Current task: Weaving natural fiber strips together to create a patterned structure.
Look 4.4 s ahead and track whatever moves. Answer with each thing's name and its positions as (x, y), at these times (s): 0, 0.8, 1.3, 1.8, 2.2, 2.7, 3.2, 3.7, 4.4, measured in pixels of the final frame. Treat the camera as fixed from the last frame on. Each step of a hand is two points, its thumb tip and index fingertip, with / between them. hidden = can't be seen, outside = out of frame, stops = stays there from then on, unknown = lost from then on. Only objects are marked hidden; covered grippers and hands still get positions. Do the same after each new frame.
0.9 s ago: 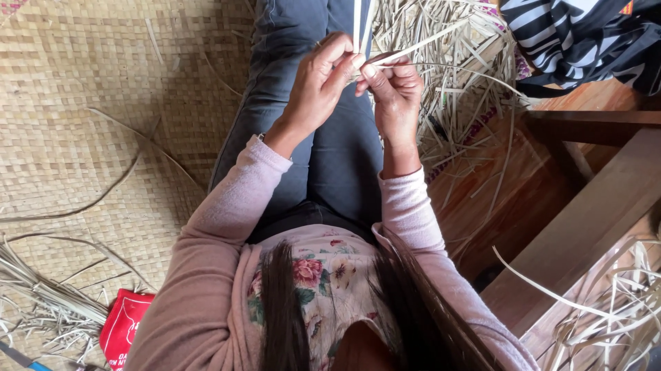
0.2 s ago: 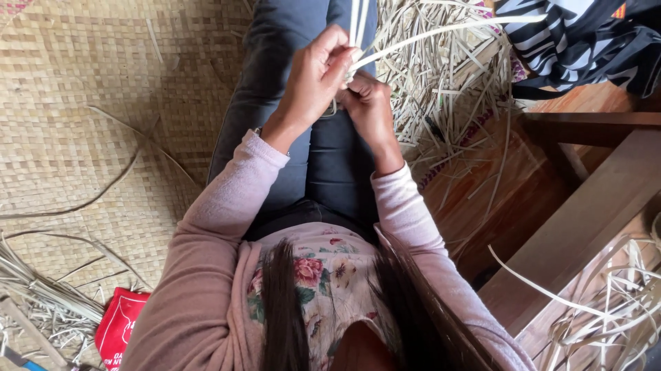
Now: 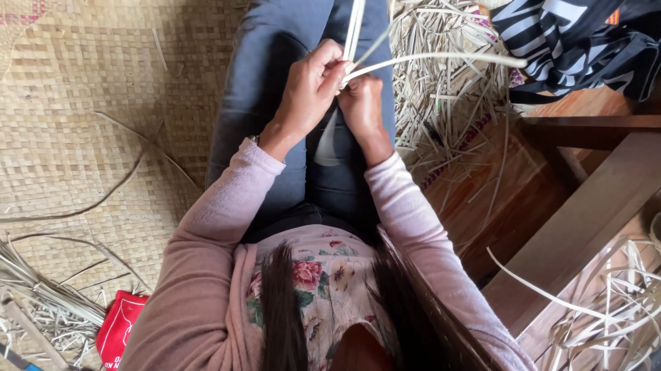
braid of pale fiber strips: (344, 75) (336, 70) (387, 24) (331, 74) (338, 88) (344, 83) (346, 78) (346, 71) (349, 91)
left hand: (348, 66)/(343, 67) (333, 72)/(329, 70) (384, 33)/(383, 29) (330, 70)/(326, 65) (333, 88)/(326, 88) (339, 80)/(332, 89) (339, 75)/(338, 80) (345, 70)/(341, 69) (331, 89)/(335, 93)
right hand: (339, 86)/(336, 82) (330, 88)/(328, 81) outside/(386, 2) (329, 75)/(326, 71) (328, 91)/(326, 78) (343, 99)/(344, 88) (353, 82)/(354, 78) (349, 78)/(349, 74) (345, 97)/(348, 94)

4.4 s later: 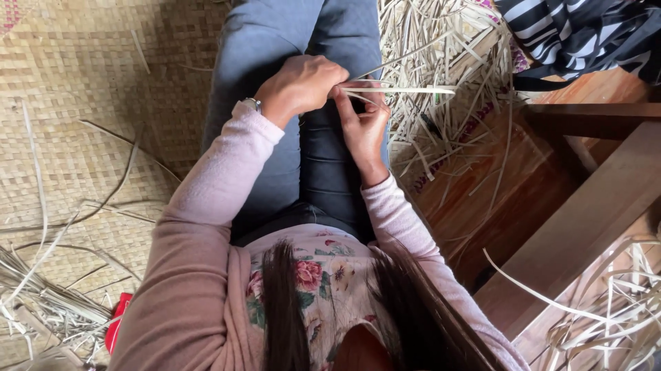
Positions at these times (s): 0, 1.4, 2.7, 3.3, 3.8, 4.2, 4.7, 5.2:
braid of pale fiber strips: (340, 88) (352, 71) (344, 80) stops
left hand: (322, 86)/(327, 90) (348, 64)/(347, 63) (336, 79)/(340, 53) (340, 78)/(339, 75) stops
right hand: (335, 94)/(338, 91) (353, 80)/(356, 78) (351, 84)/(348, 78) (352, 87)/(352, 80) (349, 83)/(347, 85) (348, 85)/(347, 84) (348, 82)/(345, 82) (347, 82)/(346, 79)

